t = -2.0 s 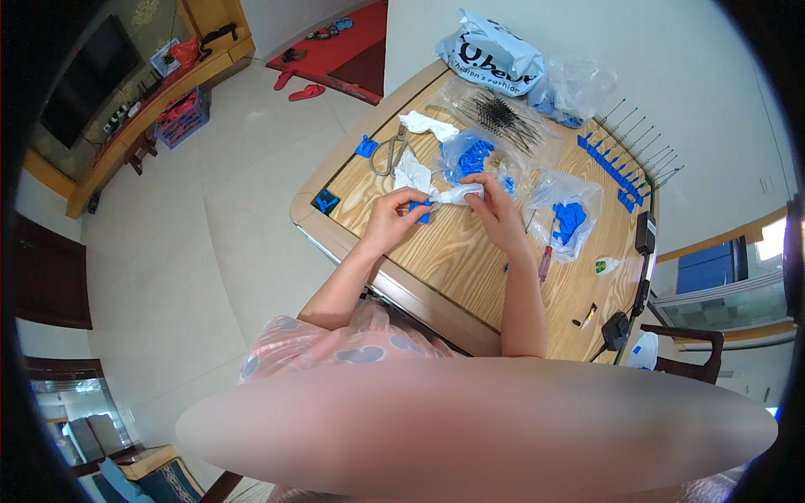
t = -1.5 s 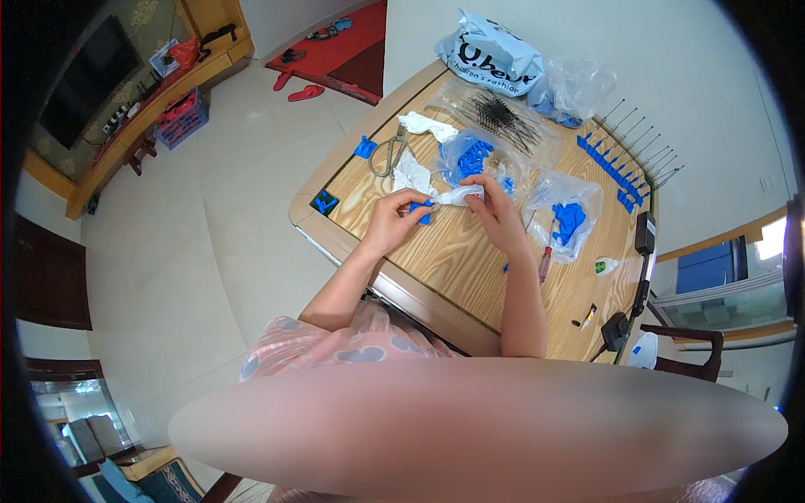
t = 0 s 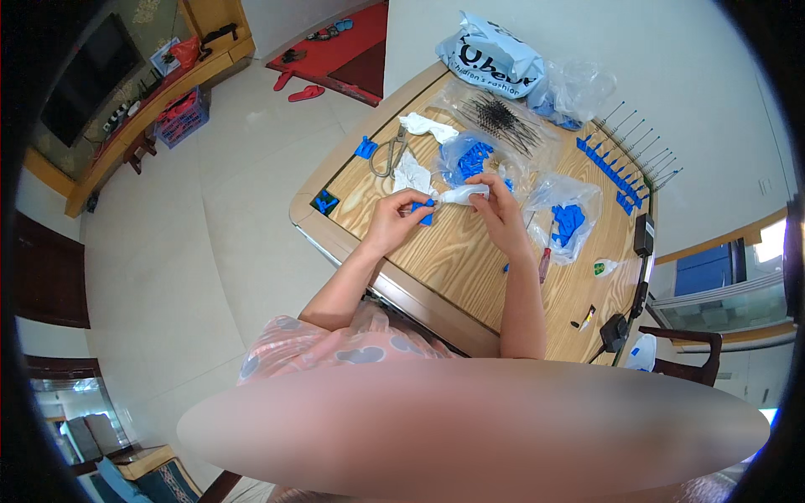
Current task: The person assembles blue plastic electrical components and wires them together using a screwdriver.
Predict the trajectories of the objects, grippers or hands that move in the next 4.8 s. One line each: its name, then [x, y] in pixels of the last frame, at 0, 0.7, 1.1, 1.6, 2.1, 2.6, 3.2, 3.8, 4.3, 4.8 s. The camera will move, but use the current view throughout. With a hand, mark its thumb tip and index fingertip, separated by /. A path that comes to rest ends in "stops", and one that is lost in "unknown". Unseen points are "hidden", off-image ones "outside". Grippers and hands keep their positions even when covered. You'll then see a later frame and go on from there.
white glue bottle: [464, 194] [463, 194] [461, 195] [462, 194] [462, 195] [462, 195] [464, 194] [463, 194] [465, 193] [576, 203]
right hand: [474, 197]/[472, 182] [472, 197]/[470, 183] [470, 198]/[468, 184] [472, 198]/[471, 184] [471, 198]/[470, 184] [472, 198]/[470, 183] [473, 198]/[472, 183] [471, 198]/[470, 184] [472, 198]/[471, 181] [568, 210]/[580, 195]

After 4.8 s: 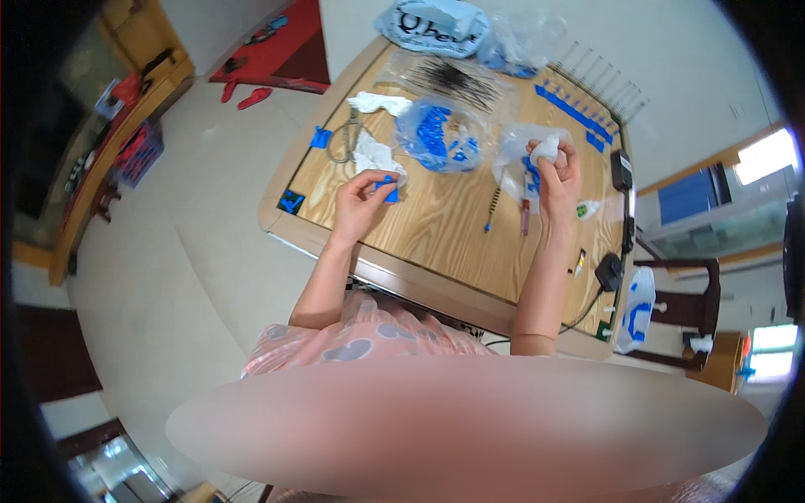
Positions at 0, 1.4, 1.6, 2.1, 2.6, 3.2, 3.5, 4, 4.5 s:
white glue bottle: [546, 151] [564, 218] stops
blue plastic base piece: [389, 190] [390, 196] [390, 195] [423, 224] [435, 227] [442, 225] [443, 224] [437, 222] [421, 214]
black coiled antenna wire with blue ends: [494, 201] [493, 200] [494, 199] [477, 191] [470, 193] [475, 192] [480, 189] stops
left hand: [391, 187]/[393, 178] [389, 193]/[390, 186] [392, 192]/[394, 185] [426, 221]/[430, 214] [441, 225]/[445, 218] [447, 223]/[452, 216] [448, 223]/[454, 216] [442, 221]/[447, 213] [424, 212]/[430, 203]
right hand: [539, 160]/[549, 142] [490, 215]/[498, 219] [490, 213]/[495, 221] [469, 199]/[463, 201] [456, 204]/[453, 204] [466, 202]/[459, 201] [471, 200]/[462, 200] [481, 194]/[472, 195] [494, 192]/[485, 198]

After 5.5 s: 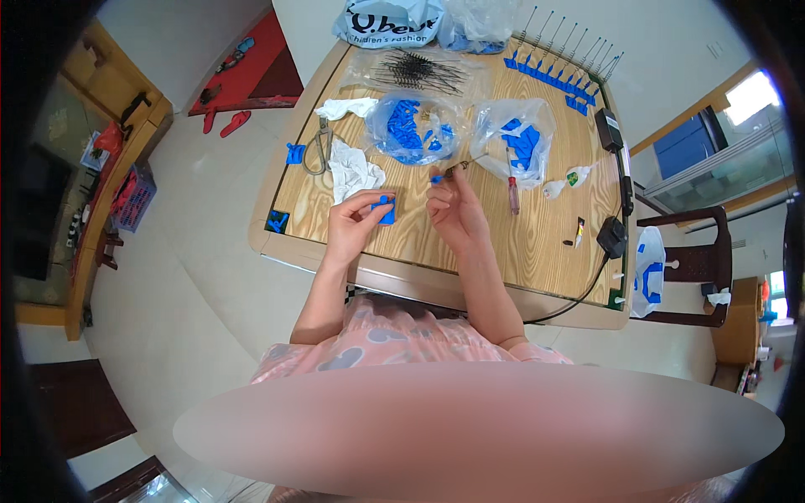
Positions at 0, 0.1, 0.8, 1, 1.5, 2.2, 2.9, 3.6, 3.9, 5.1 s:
blue plastic base piece: [385, 209] [385, 209] [388, 212] [389, 214] stops
black coiled antenna wire with blue ends: [458, 167] [454, 165] [454, 173] [457, 163] [429, 163] [419, 160] [425, 159] [435, 179] [429, 184] [394, 198]
right hand: [462, 169]/[445, 171] [449, 171]/[435, 170] [435, 178]/[431, 176] [434, 173]/[434, 168] [415, 197]/[412, 179] [413, 198]/[408, 193] [415, 189]/[412, 181] [418, 195]/[423, 187] [414, 202]/[420, 192] [401, 211]/[403, 200]

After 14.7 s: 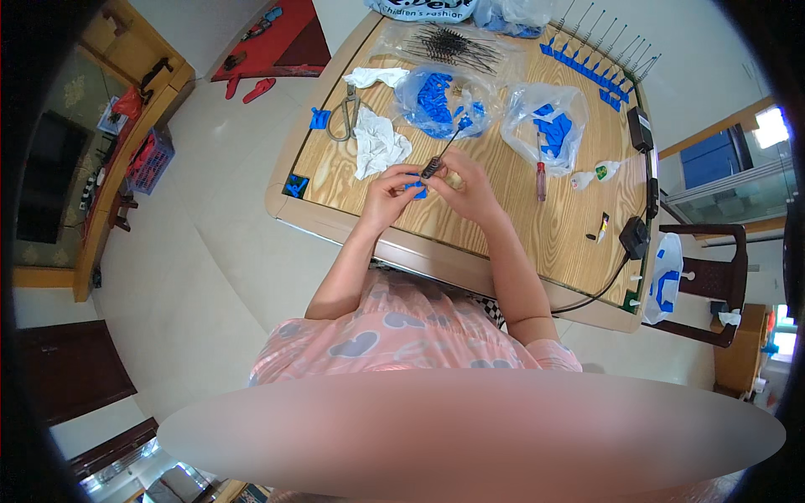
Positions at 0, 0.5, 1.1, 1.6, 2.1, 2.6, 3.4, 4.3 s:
black coiled antenna wire with blue ends: [431, 167] [431, 168] [437, 155] [430, 156] [433, 154] [429, 153] stops
left hand: [419, 189]/[422, 179] [420, 189]/[423, 180] [427, 183]/[425, 173] [409, 156]/[410, 137] [449, 98]/[435, 128] [445, 94]/[434, 125] [439, 89]/[428, 121] [440, 88]/[427, 120]
right hand: [430, 184]/[436, 170] [431, 183]/[437, 172] [437, 169]/[443, 157] [433, 173]/[436, 161] [430, 168]/[430, 153] [428, 165]/[431, 154] [426, 166]/[432, 159] [426, 169]/[433, 161]

